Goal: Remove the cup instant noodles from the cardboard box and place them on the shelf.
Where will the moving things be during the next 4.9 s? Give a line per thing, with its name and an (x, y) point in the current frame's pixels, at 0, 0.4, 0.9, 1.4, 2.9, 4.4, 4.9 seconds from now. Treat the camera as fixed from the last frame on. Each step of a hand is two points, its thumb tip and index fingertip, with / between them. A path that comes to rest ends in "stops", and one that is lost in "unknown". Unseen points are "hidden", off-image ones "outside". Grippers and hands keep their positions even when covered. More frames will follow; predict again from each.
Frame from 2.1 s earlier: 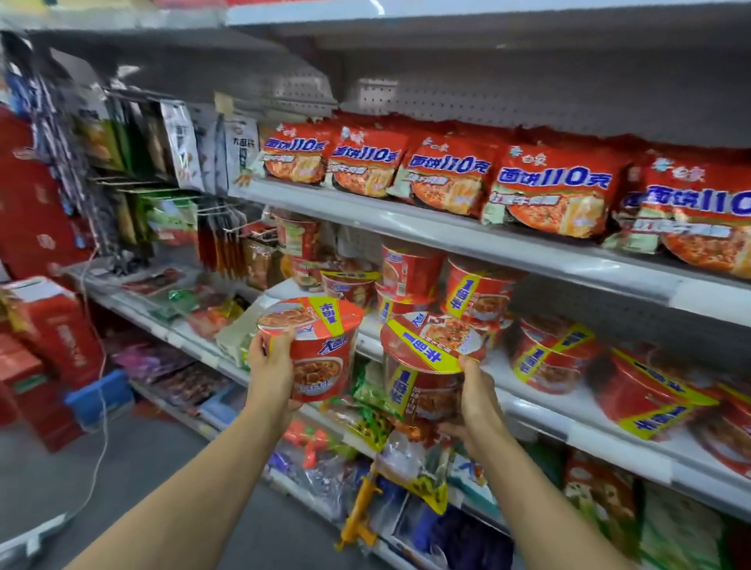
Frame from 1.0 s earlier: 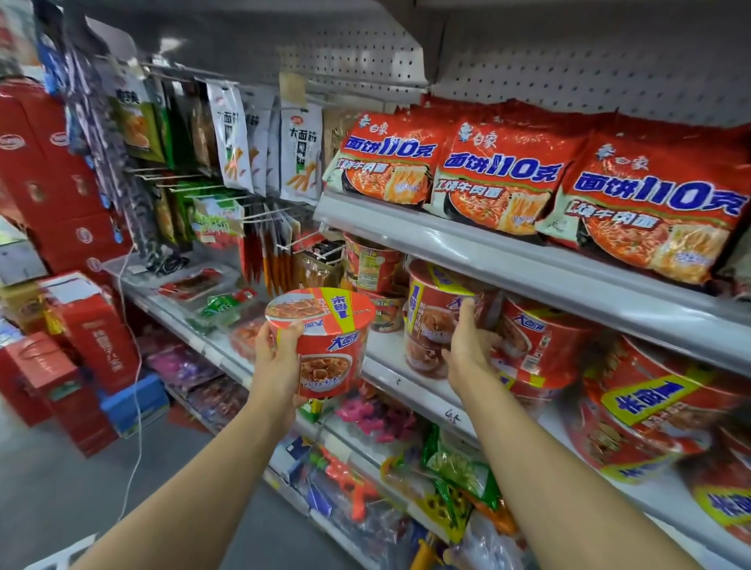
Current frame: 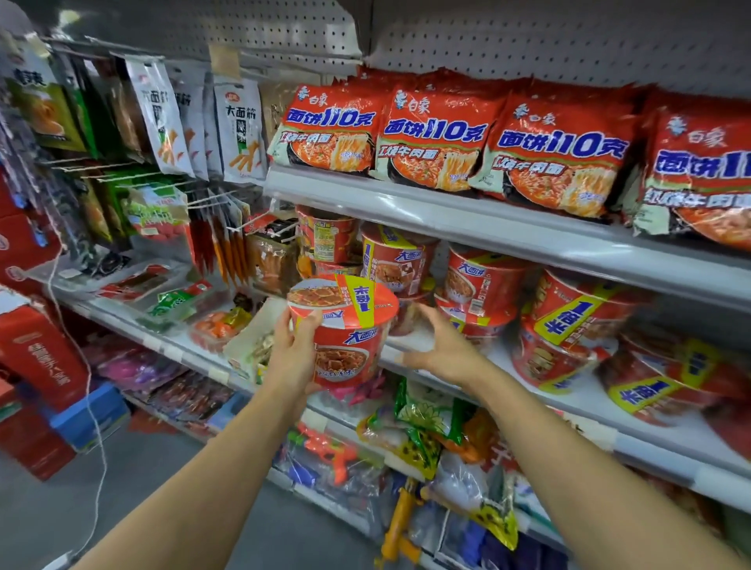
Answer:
red cup noodles: (341, 329) (488, 370) (722, 400) (747, 365) (745, 354) hidden hidden
left hand: (314, 311)/(301, 302) (460, 346)/(444, 333) (724, 430)/(641, 369) outside/(670, 334) outside outside outside
right hand: (392, 357)/(414, 302) (506, 405)/(538, 350) (736, 428)/outside outside outside unknown

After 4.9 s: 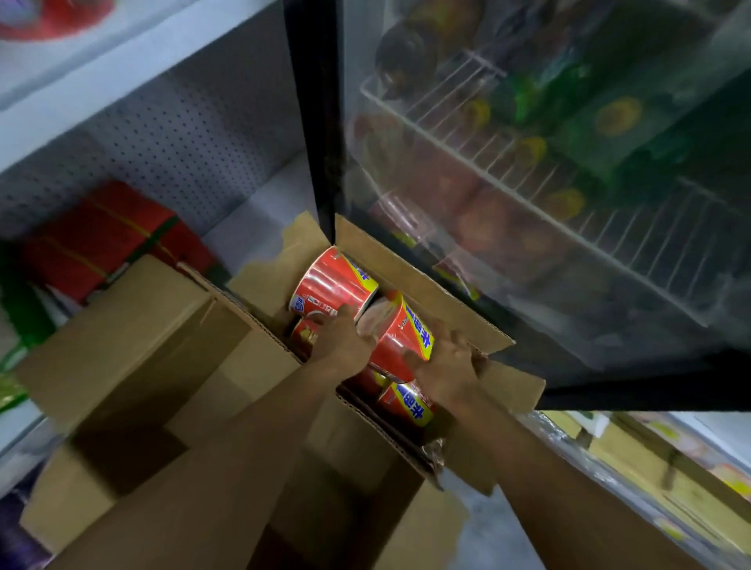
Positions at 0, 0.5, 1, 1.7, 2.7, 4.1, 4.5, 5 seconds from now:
red cup noodles: (397, 337) (387, 328) (394, 343) (315, 306) (238, 274) (237, 267) (126, 252) outside
red cup noodles: (334, 286) (334, 286) (334, 286) hidden (337, 290) (346, 295) (311, 261) (128, 208)
left hand: (373, 331)/(355, 307) (360, 345)/(358, 350) (374, 348)/(365, 350) (297, 314)/(293, 313) (218, 293)/(190, 284) (194, 293)/(174, 282) (37, 296)/(19, 278) unknown
right hand: (401, 346)/(429, 314) (383, 320)/(418, 305) (409, 332)/(432, 331) (334, 295)/(360, 281) (318, 285)/(359, 261) (367, 283)/(393, 263) (328, 240)/(365, 219) (111, 146)/(233, 138)

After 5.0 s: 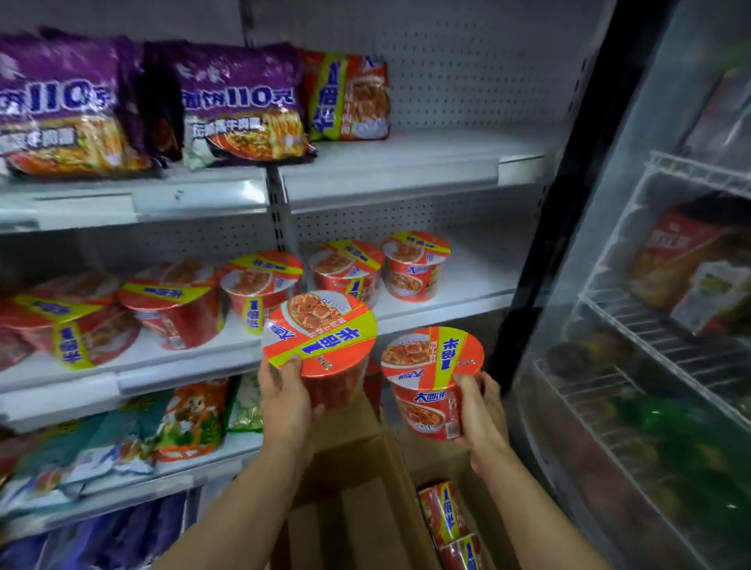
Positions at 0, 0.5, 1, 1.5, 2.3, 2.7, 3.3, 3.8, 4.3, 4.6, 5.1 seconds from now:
red cup noodles: (320, 347) (202, 334) (71, 311) (57, 289) (66, 280) (67, 278) (67, 278) hidden hidden hidden hidden
red cup noodles: (431, 380) (303, 344) (167, 307) (131, 270) (146, 264) (145, 265) (145, 265) hidden hidden hidden hidden
left hand: (293, 354)/(279, 342) (134, 342)/(121, 332) outside outside (24, 292)/outside (85, 366)/(72, 339) (267, 457)/(271, 415) (441, 507)/(438, 481) (478, 555)/(462, 524) (474, 553)/(456, 548) (455, 537)/(444, 562)
right hand: (452, 369)/(471, 370) (329, 330)/(346, 332) (184, 294)/(216, 294) (115, 247)/(191, 259) (137, 277)/(176, 271) (133, 368)/(178, 321) (282, 459)/(325, 413) (462, 534)/(488, 501) outside/(517, 551) outside/(501, 548) outside/(478, 545)

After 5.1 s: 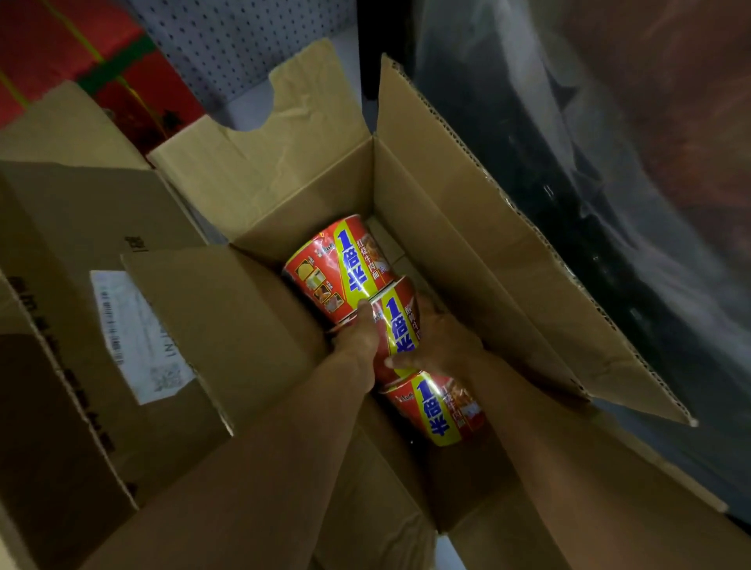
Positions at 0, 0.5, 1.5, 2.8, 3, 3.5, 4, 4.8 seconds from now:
dark red cup noodles: (385, 329) (395, 315) (363, 269) (368, 270) (367, 269) (364, 262) (344, 242) hidden
red cup noodles: (437, 405) (437, 405) (437, 405) (422, 363) (423, 360) (418, 365) (422, 380) hidden
left hand: (369, 302)/(363, 329) (371, 292)/(381, 323) (324, 219)/(348, 268) (315, 240)/(353, 267) (315, 239)/(349, 267) (323, 241)/(349, 255) (284, 229)/(302, 231) unknown
right hand: (379, 363)/(409, 293) (388, 358)/(435, 278) (350, 323)/(417, 253) (397, 360)/(457, 328) (393, 357)/(451, 325) (410, 357)/(458, 332) (433, 377)/(499, 345) unknown

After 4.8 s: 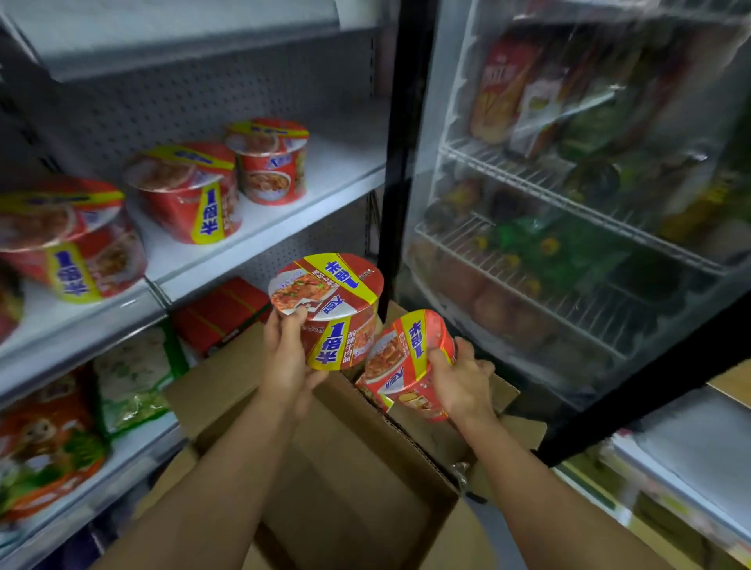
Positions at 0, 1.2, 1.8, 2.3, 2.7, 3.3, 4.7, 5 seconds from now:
dark red cup noodles: (329, 309) (21, 198) (19, 177) (18, 180) (20, 176) stops
red cup noodles: (407, 365) (236, 197) (192, 135) (176, 131) (172, 135) stops
left hand: (303, 309)/(298, 299) outside outside (50, 184)/outside (29, 186)/outside (166, 315)/(130, 278) (385, 380)/(366, 373) (372, 374)/(357, 391)
right hand: (432, 340)/(451, 335) (271, 155)/(293, 183) (225, 114)/(244, 135) (154, 143)/(216, 165) (178, 150)/(219, 149) (208, 290)/(223, 230) (403, 387)/(409, 365) (389, 390)/(392, 367)

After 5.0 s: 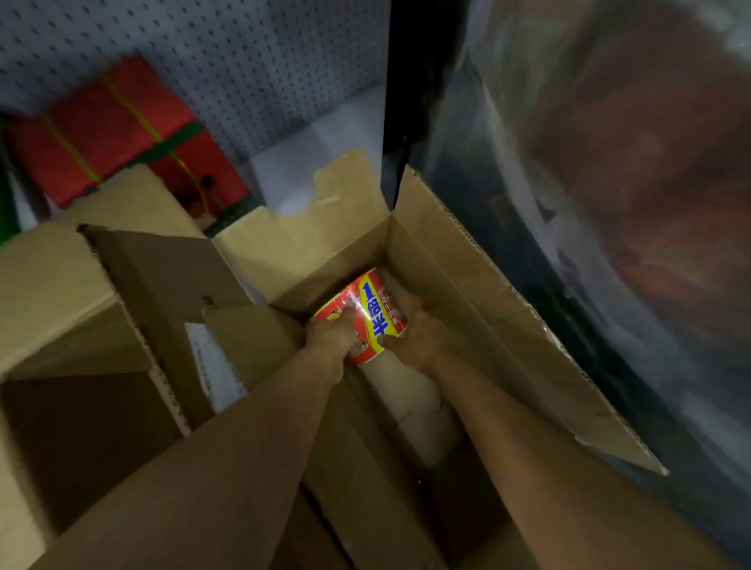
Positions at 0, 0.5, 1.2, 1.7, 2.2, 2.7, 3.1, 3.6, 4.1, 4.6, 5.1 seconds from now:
red cup noodles: (361, 314) (362, 317) (360, 324) (184, 251) hidden hidden hidden hidden hidden hidden hidden
left hand: (354, 301)/(330, 317) (341, 294)/(346, 333) (338, 285)/(333, 322) (74, 227)/(109, 233) unknown
right hand: (376, 339)/(396, 291) (367, 332)/(392, 293) (368, 374)/(405, 308) (303, 411)/(407, 193) unknown

